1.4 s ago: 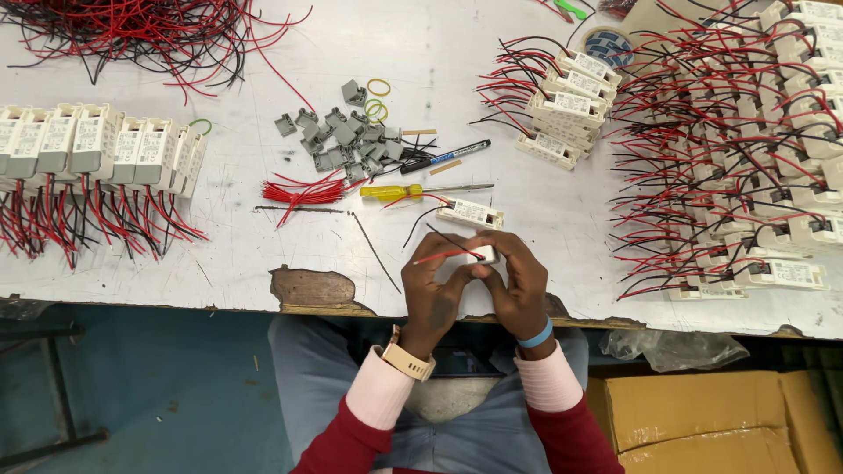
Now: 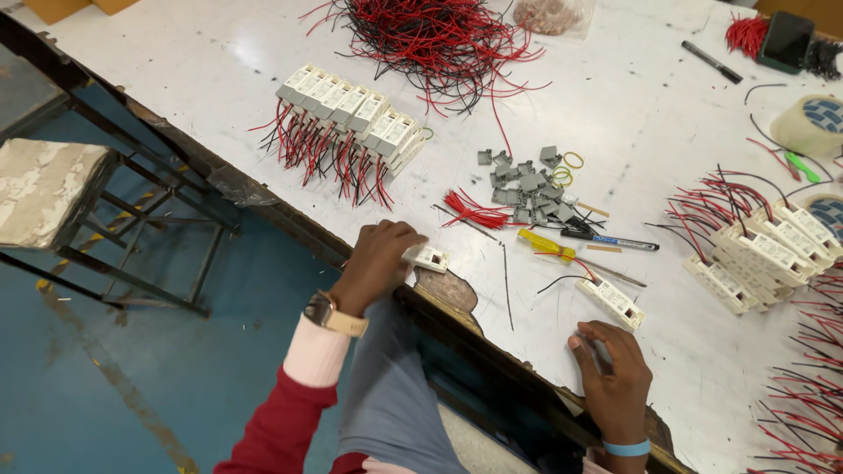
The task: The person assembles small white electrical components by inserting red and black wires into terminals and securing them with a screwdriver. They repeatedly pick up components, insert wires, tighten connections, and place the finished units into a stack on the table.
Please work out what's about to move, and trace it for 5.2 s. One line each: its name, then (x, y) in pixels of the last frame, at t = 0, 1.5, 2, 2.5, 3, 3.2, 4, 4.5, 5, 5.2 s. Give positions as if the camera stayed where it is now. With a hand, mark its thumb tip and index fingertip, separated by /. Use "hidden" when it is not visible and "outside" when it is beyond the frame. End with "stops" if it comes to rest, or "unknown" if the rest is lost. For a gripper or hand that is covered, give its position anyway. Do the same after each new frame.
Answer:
white wired driver module: (421, 257) (403, 135) stops
white wired driver module: hidden hidden outside (596, 356) (592, 334) (592, 334) (592, 334) (581, 326) (579, 346) (594, 350)
white wired driver module: hidden hidden outside (609, 339) (606, 310) stops
white wired driver module: hidden hidden outside (615, 321) (617, 297) stops
grey plastic terminal cover: hidden hidden hidden hidden (634, 353) (629, 351) (613, 331) (593, 326) (592, 351) (617, 361)
left hand: (415, 262)/(425, 237) (764, 264)/outside (813, 299)/outside (571, 369)/(620, 314) (551, 214)/(556, 198) (558, 212)/(554, 206) (575, 312)/(589, 304) (549, 324)/(559, 313) (549, 326)/(540, 322) (556, 338)/(572, 331)
right hand: (573, 339)/(583, 326) (613, 337)/(620, 325) (628, 329)/(637, 320) (650, 335)/(655, 323) (610, 327)/(617, 324) (606, 331)/(619, 325) (595, 340)/(623, 322) (575, 339)/(593, 327) (576, 363)/(595, 357) (602, 372)/(620, 368)

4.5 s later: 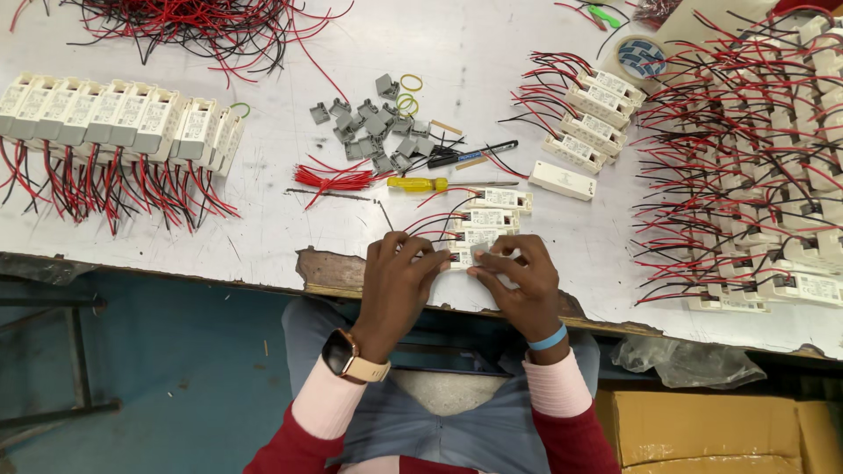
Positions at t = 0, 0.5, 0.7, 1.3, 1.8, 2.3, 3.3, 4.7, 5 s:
white wired driver module: (468, 258) (473, 278) (488, 274) (501, 263) (500, 266) (506, 262) (505, 239) (509, 247) (507, 247)
grey plastic terminal cover: (479, 252) (487, 276) (512, 273) (498, 264) (495, 266) (498, 262) (499, 237) (507, 237) (498, 243)
left hand: (442, 267)/(447, 254) (442, 271)/(432, 270) (453, 279)/(463, 266) (475, 274)/(482, 261) (477, 271)/(484, 264) (479, 269)/(483, 261) (486, 246)/(489, 242) stops
right hand: (469, 272)/(479, 253) (479, 292)/(491, 280) (504, 288)/(517, 278) (492, 277)/(497, 253) (498, 276)/(498, 261) (499, 275)/(503, 267) (499, 253)/(504, 242) (510, 246)/(516, 231) (496, 254)/(504, 234)

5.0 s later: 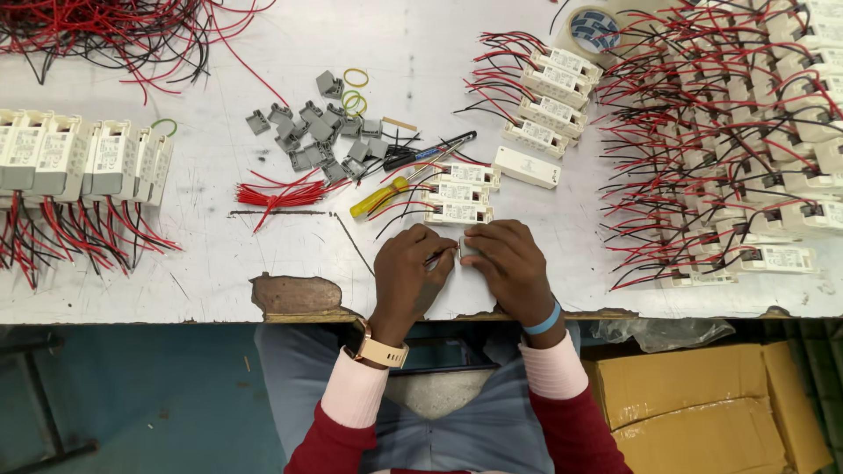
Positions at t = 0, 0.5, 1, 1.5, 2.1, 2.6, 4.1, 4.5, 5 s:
white wired driver module: (474, 250) (475, 249) (477, 251) (475, 256) (468, 261) (481, 258) (465, 268) (465, 273) (415, 305)
grey plastic terminal cover: (465, 246) (466, 245) (467, 262) (461, 263) (453, 264) (476, 262) (452, 274) (450, 275) (387, 300)
left hand: (452, 250)/(451, 246) (453, 251)/(453, 245) (472, 266)/(462, 246) (472, 275)/(462, 241) (463, 267)/(453, 240) (477, 275)/(454, 239) (468, 285)/(453, 261) (469, 283)/(453, 261) (385, 285)/(373, 300)
right hand: (464, 257)/(470, 236) (463, 260)/(469, 242) (472, 269)/(481, 244) (464, 276)/(476, 240) (452, 271)/(466, 248) (472, 270)/(481, 241) (454, 283)/(461, 247) (452, 283)/(458, 259) (431, 324)/(435, 284)

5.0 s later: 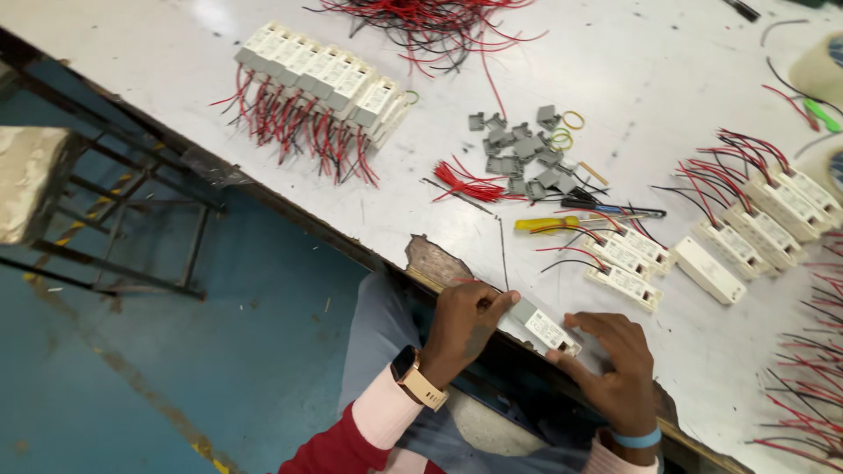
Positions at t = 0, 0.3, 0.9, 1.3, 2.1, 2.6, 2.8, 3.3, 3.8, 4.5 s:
white wired driver module: (544, 328) (538, 322) (350, 89) stops
white wired driver module: (624, 286) (624, 286) (624, 286) (624, 286) (624, 286) (613, 279) (617, 291) (615, 306) stops
grey plastic terminal cover: (522, 311) (474, 260) (392, 171) (335, 109) stops
grey plastic terminal cover: hidden hidden hidden hidden hidden (617, 307) (621, 307) (608, 292) (602, 293) (599, 293)
left hand: (521, 298)/(501, 306) (531, 340)/(539, 307) (371, 108)/(357, 89) (437, 145)/(435, 128) (550, 271)/(570, 269) (578, 274)/(591, 265) (574, 290)/(588, 284) (580, 293)/(587, 287) stops
right hand: (548, 353)/(570, 320) (549, 339)/(555, 314) (585, 317)/(590, 308) (586, 314)/(591, 307) (591, 320)/(615, 297) (611, 320)/(626, 297) (609, 318)/(636, 291) (599, 305)/(613, 277) (597, 308)/(610, 287) (597, 312)/(604, 288)

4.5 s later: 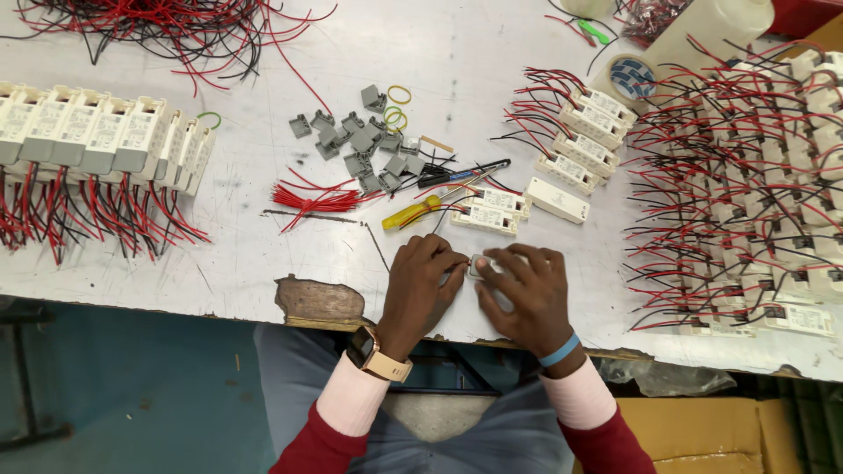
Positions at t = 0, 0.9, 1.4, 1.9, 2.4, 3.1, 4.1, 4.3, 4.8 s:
white wired driver module: (490, 267) (481, 273) (480, 280) (497, 259) (455, 295) (477, 329) (494, 342) (476, 348) (483, 354)
grey plastic terminal cover: (477, 265) (468, 280) (468, 283) (495, 265) (478, 287) (491, 328) (516, 336) (494, 345) (502, 349)
left hand: (463, 268)/(463, 260) (469, 285)/(470, 259) (473, 284)/(473, 263) (466, 277)/(457, 235) (483, 328)/(470, 263) (522, 342)/(489, 279) (543, 375)/(509, 281) (543, 415)/(481, 274) (524, 361)/(501, 321)
right hand: (481, 282)/(479, 260) (467, 291)/(477, 262) (467, 288)/(479, 264) (490, 273)/(497, 241) (471, 312)/(468, 257) (503, 321)/(477, 291) (523, 341)/(500, 299) (494, 339)/(476, 301) (500, 347)/(486, 318)

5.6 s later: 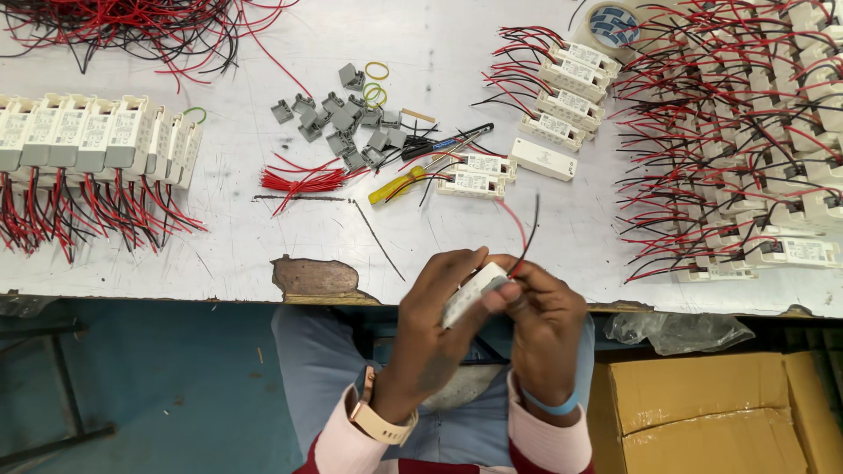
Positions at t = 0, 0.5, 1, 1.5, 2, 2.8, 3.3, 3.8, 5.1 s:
white wired driver module: (473, 296) (480, 300) (487, 302) (420, 265) outside outside outside outside outside
grey plastic terminal cover: (497, 286) (498, 304) (503, 307) (431, 235) outside hidden hidden hidden outside
left hand: (500, 299)/(484, 250) (519, 331)/(483, 250) (521, 319)/(495, 281) (424, 256)/(437, 229) outside outside outside outside (479, 221)/(479, 210)
right hand: (502, 281)/(494, 257) (497, 299)/(494, 270) (510, 298)/(497, 278) (512, 220)/(501, 223) (491, 218)/(484, 219) (489, 217)/(485, 219) (488, 208)/(484, 211) (484, 210)/(479, 213) (487, 228)/(488, 209)

